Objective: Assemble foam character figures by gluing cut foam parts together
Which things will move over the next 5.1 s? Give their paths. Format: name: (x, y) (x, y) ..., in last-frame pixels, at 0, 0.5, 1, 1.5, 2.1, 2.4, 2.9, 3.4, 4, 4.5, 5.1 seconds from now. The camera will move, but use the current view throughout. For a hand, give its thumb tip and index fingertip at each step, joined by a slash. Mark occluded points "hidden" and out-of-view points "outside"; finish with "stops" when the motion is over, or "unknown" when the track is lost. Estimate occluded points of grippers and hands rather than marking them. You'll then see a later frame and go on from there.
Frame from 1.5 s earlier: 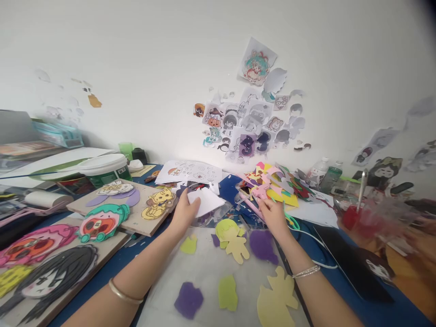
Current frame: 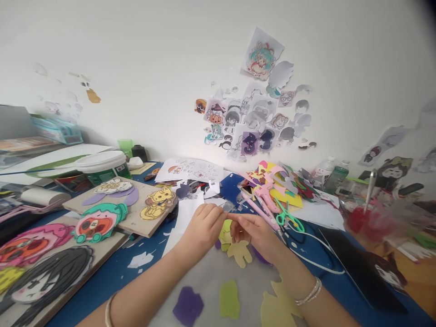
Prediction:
left hand: (225, 219)/(228, 222) (219, 215)/(225, 216) (231, 224)/(238, 232) (236, 234)/(242, 238) (225, 222)/(224, 236) (233, 225)/(232, 238) (234, 221)/(233, 234) (232, 223)/(234, 238) (231, 225)/(233, 239) (230, 222)/(225, 241) (224, 208)/(220, 226)
right hand: (239, 215)/(224, 215) (243, 216)/(224, 217) (245, 225)/(223, 214) (237, 230)/(221, 218) (236, 230)/(221, 224) (237, 220)/(232, 233) (233, 222)/(231, 232) (233, 225)/(232, 236) (233, 228)/(230, 235) (240, 226)/(237, 237) (243, 214)/(243, 220)

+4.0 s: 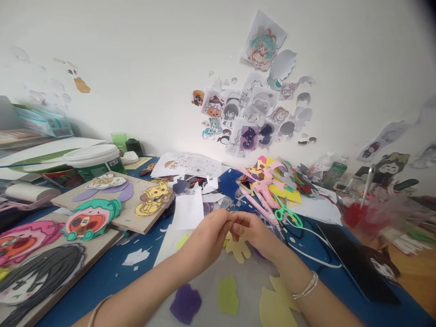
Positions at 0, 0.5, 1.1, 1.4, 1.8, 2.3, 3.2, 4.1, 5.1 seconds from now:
left hand: (230, 221)/(231, 235) (229, 218)/(223, 237) (222, 205)/(218, 222) (218, 198)/(216, 216) (218, 198)/(217, 209) (203, 188)/(199, 208) (206, 191)/(197, 212) (213, 197)/(213, 209) (212, 196)/(208, 210)
right hand: (231, 224)/(228, 231) (239, 223)/(236, 233) (242, 210)/(242, 216) (248, 203)/(251, 217) (252, 201)/(252, 205) (281, 187)/(278, 199) (272, 189)/(268, 192) (234, 306)/(218, 292) outside/(184, 297)

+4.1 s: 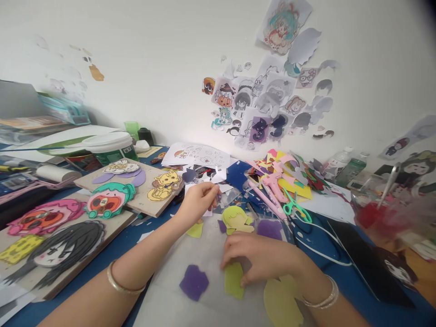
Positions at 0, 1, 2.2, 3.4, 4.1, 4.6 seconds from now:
purple foam outfit piece: (194, 282) (194, 282) (232, 232) (244, 230) (243, 233) (248, 236)
left hand: (221, 186)/(221, 198) (221, 185)/(216, 199) (230, 198)/(230, 200) (232, 232)/(232, 230) (228, 221)/(231, 222) (247, 246)/(251, 232)
right hand: (238, 289)/(224, 275) (216, 308)/(192, 276) (240, 228)/(235, 224) (250, 226)/(246, 220) (250, 226)/(247, 225) (270, 193)/(273, 187)

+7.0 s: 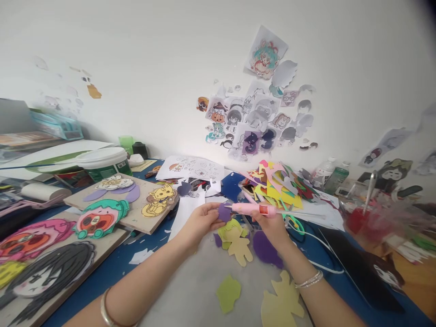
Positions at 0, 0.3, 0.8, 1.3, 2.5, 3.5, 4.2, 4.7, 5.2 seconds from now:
right hand: (252, 209)/(256, 219) (253, 208)/(258, 218) (251, 210)/(258, 216) (248, 213)/(263, 223) (251, 212)/(266, 223) (255, 208)/(265, 221) (252, 210)/(266, 221) (248, 214)/(264, 225) (254, 209)/(268, 222)

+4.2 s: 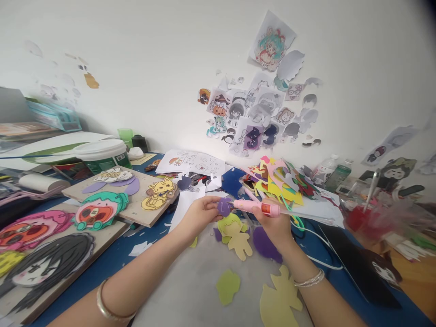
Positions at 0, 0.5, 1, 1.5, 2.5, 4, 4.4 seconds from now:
purple foam outfit piece: (225, 206) (223, 205) (223, 205) (227, 207) (235, 215) (244, 240) (241, 241)
pink hot glue gun: (258, 208) (254, 212) (259, 208) (265, 194) stops
left hand: (228, 210)/(228, 202) (225, 207)/(227, 200) (224, 210)/(227, 202) (230, 209)/(229, 203) (230, 219)/(238, 212) (226, 230)/(229, 237) (227, 233)/(229, 240)
right hand: (253, 205)/(267, 217) (248, 209)/(265, 220) (255, 204)/(269, 218) (262, 198)/(270, 202) (247, 211)/(245, 215) (245, 231)/(247, 235) (243, 231)/(246, 235)

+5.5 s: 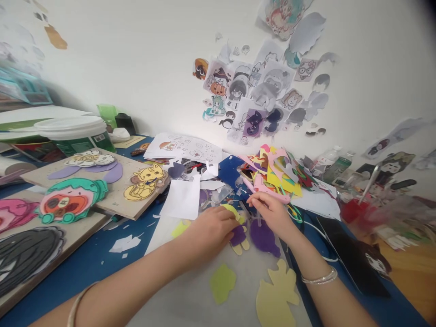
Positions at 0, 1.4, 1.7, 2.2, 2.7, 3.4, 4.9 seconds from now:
pink hot glue gun: (264, 187) (264, 187) (264, 187) (264, 187) (264, 187) (259, 186) (276, 179)
left hand: (234, 233)/(241, 232) (245, 284)/(253, 237) (246, 278)/(252, 235) (247, 274)/(250, 235) (248, 289)/(249, 236) (180, 238)/(184, 228) (181, 225)/(186, 232)
right hand: (252, 199)/(248, 204) (245, 209)/(232, 203) (250, 203)/(238, 197) (257, 197)/(245, 191) (257, 197)/(246, 191) (270, 196)/(261, 184) (275, 190)/(279, 181)

